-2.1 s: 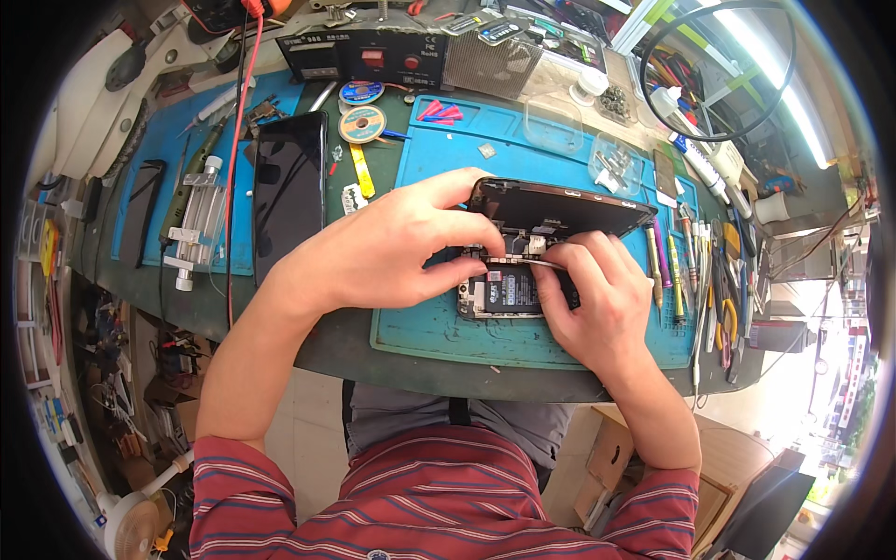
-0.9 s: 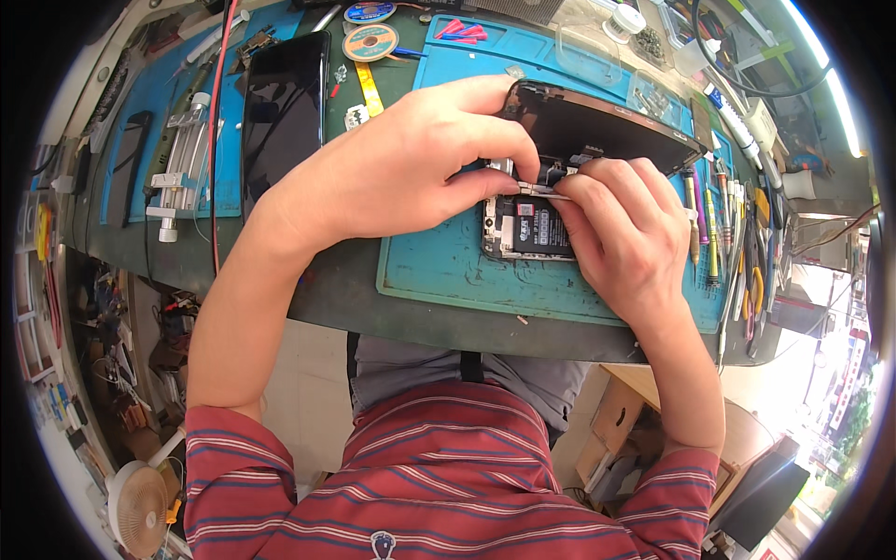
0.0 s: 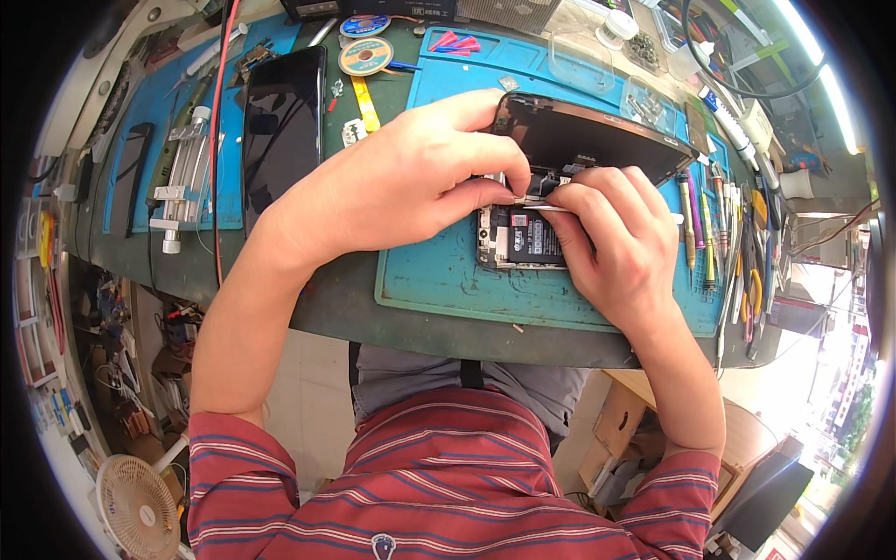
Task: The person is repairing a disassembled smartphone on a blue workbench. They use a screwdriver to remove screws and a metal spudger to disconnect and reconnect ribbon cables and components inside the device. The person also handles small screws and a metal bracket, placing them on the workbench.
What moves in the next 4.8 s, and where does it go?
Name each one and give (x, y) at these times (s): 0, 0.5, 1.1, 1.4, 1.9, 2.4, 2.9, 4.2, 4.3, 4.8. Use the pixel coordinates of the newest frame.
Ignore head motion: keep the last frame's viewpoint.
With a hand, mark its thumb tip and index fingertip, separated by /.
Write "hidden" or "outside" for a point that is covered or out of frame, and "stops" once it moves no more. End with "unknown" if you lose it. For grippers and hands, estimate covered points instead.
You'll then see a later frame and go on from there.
thin metal tweezers: (559, 209) (556, 211) (527, 225) (521, 228) (519, 229) (591, 213) (592, 211) (617, 223) stops
left hand: (495, 199)/(509, 184) (498, 200)/(512, 184) (497, 200)/(511, 185) (494, 199)/(507, 184) (495, 196)/(510, 182) (492, 157)/(564, 130) (489, 142)/(553, 75) (480, 148)/(543, 88) stops
right hand: (549, 210)/(562, 202) (546, 213)/(557, 203) (552, 236)/(544, 208) (553, 242)/(541, 213) (552, 243)/(540, 214) (589, 215)/(594, 207) (589, 212)/(594, 203) (617, 225)/(621, 221) (613, 225)/(620, 223) (609, 225)/(617, 220)

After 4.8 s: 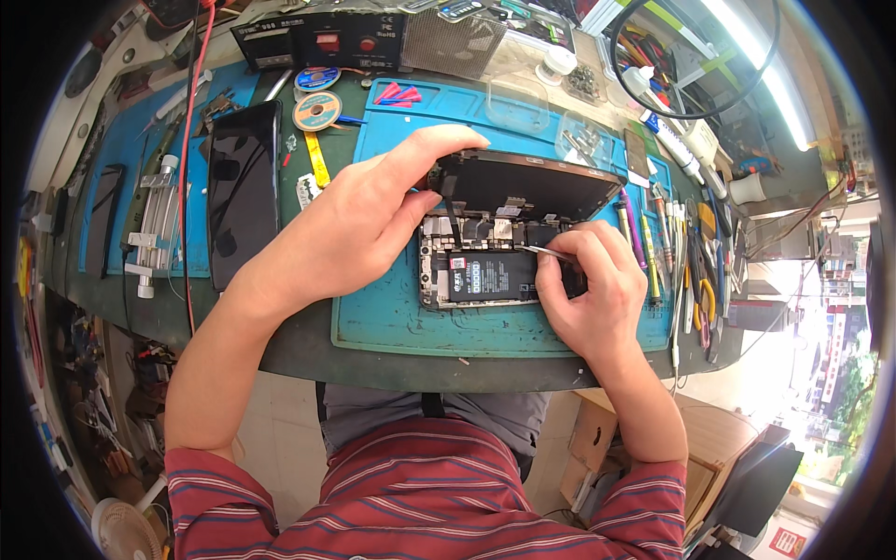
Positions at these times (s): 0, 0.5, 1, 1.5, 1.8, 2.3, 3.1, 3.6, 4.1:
detached phone display panel: (528, 188) (530, 183) (530, 183) (528, 183) (526, 183) (548, 199) (593, 228) (659, 207) (653, 214)
thin metal tweezers: (557, 253) (525, 247) (523, 247) (527, 244) (611, 235) (678, 236) (676, 288) (674, 307) (677, 311)
left hand: (421, 198)/(477, 137) (427, 196)/(484, 137) (426, 196)/(483, 138) (426, 197)/(483, 139) (421, 194)/(477, 133) (416, 215)/(475, 133) (449, 198)/(475, 148) (418, 176)/(454, 133) (425, 178)/(451, 133)
right hand: (550, 257)/(557, 253) (523, 248)/(526, 241) (522, 248)/(525, 240) (520, 247)/(526, 238) (575, 227)/(592, 204) (624, 213)/(665, 165) (652, 288)/(644, 263) (688, 240)/(681, 230) (689, 254)/(681, 243)

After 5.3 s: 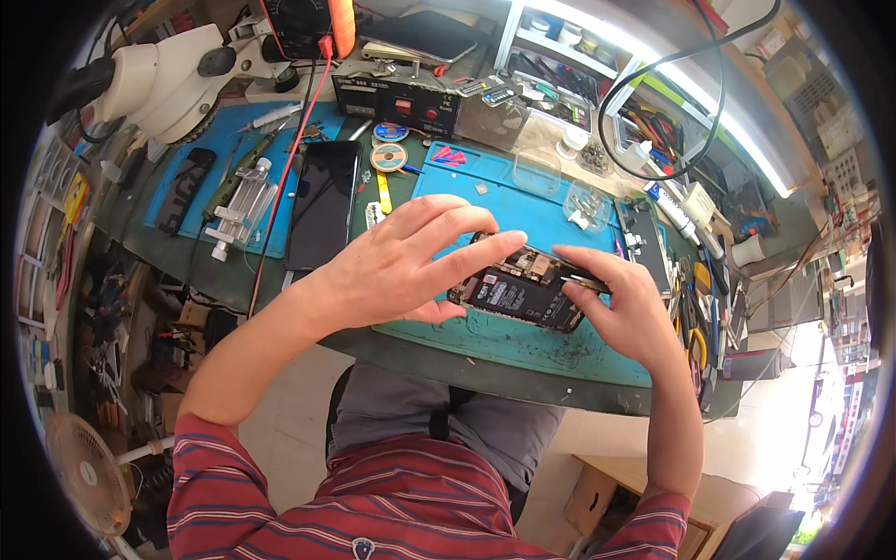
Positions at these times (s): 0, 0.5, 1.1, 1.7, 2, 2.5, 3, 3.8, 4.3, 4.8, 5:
opened smartphone body with battery: (521, 288) (516, 318) (507, 323) stops
thin metal tweezers: (587, 283) (580, 316) (528, 297) (520, 303) (516, 302) (515, 304) (534, 311) (527, 313) (523, 315) (526, 315) (533, 314)
left hand: (446, 308)/(515, 234) (451, 338)/(481, 220) (460, 336)/(508, 233) (462, 344)/(511, 233) (460, 343)/(512, 232) (461, 343)/(512, 233) (462, 346)/(511, 234) stops
right hand: (571, 286)/(566, 255) (557, 326)/(552, 313) (523, 298)/(528, 293) (522, 305)/(521, 296) (519, 303)/(519, 294) (517, 304)/(517, 296) (537, 310)/(537, 302) unknown

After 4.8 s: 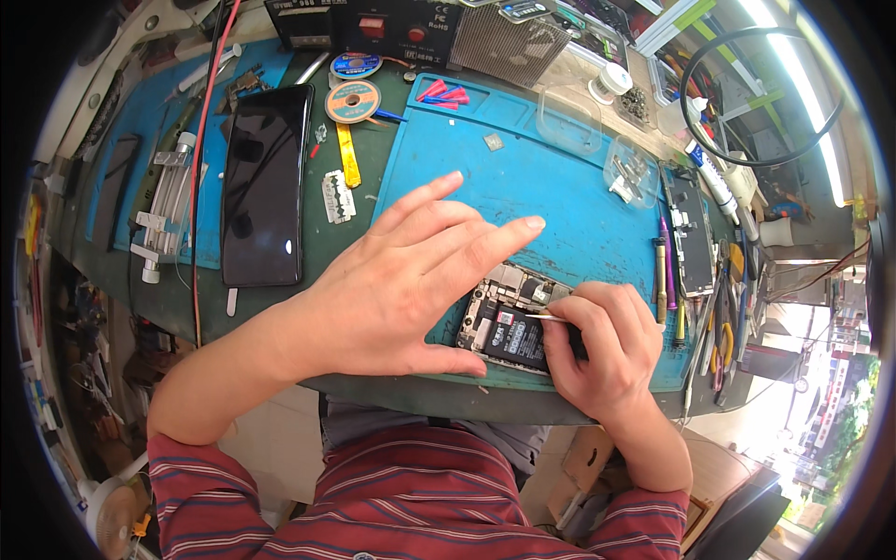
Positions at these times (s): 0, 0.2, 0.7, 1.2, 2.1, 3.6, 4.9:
thin metal tweezers: (553, 318) (562, 317) (556, 326) (555, 324) (535, 316) (641, 453) (557, 319)
small clear plastic parts bag: hidden hidden hidden hidden hidden (663, 395) (625, 258)
left hand: (474, 366)/(541, 225) (472, 366)/(540, 225) (471, 369)/(539, 224) (474, 370)/(539, 225) (448, 357)/(515, 219) (435, 339)/(496, 207) (470, 376)/(533, 235)
right hand: (556, 316)/(561, 309) (564, 315)/(569, 307) (570, 322)/(572, 312) (570, 322)/(571, 310) (542, 321)/(555, 305) (662, 400)/(676, 397) (536, 323)/(537, 304)

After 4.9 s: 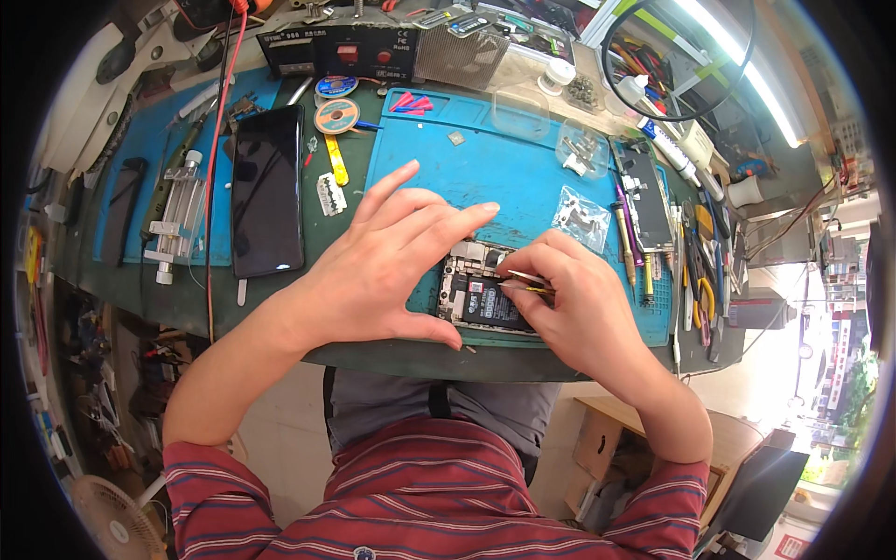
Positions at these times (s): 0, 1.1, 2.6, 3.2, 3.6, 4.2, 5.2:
thin metal tweezers: (531, 284) (516, 284) (468, 355) (468, 356) (467, 355) (468, 356) (466, 338)
small metal camera bracket module: (447, 287) (447, 287) (447, 287) (447, 287) (447, 287) (452, 307) (454, 303)
right hand: (512, 289)/(511, 272) (529, 298)/(523, 275) (475, 385)/(472, 361) (480, 384)/(474, 364) (484, 387)/(472, 362) (481, 385)/(474, 362) (466, 371)/(471, 345)

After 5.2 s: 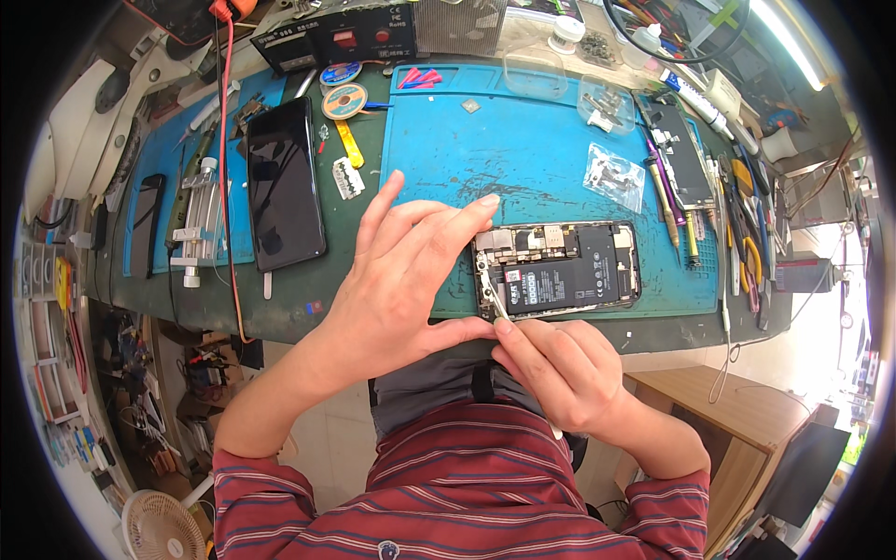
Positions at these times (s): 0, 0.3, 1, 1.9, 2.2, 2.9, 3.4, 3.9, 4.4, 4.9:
thin metal tweezers: (503, 314) (505, 313) (500, 320) (481, 329) (578, 215) (662, 201) (663, 196) (683, 185) (688, 171) (667, 214)
small clear plastic parts bag: (615, 176) (615, 176) (615, 176) (615, 176) (615, 176) (605, 175) (611, 169) (593, 183) (595, 201) (602, 167)
small metal camera bracket module: (484, 276) (486, 279) (481, 280) (457, 292) (567, 172) (533, 140) hidden hidden hidden hidden
left hand: (480, 329)/(498, 198) (483, 334)/(496, 196) (476, 326)/(467, 194) (447, 307)/(391, 163) (438, 293)/(382, 159) (454, 286)/(399, 158) (601, 169)/(581, 98) (598, 164)/(601, 160) (606, 169)/(604, 177) (595, 159)/(593, 159)
right hand: (504, 349)/(507, 321) (505, 349)/(507, 321) (501, 346)/(501, 324) (503, 357)/(484, 340) (570, 267)/(570, 232) (630, 190)/(641, 167) (635, 176)/(642, 162) (690, 191)/(681, 145) (619, 174)/(609, 151) (602, 176)/(618, 156)

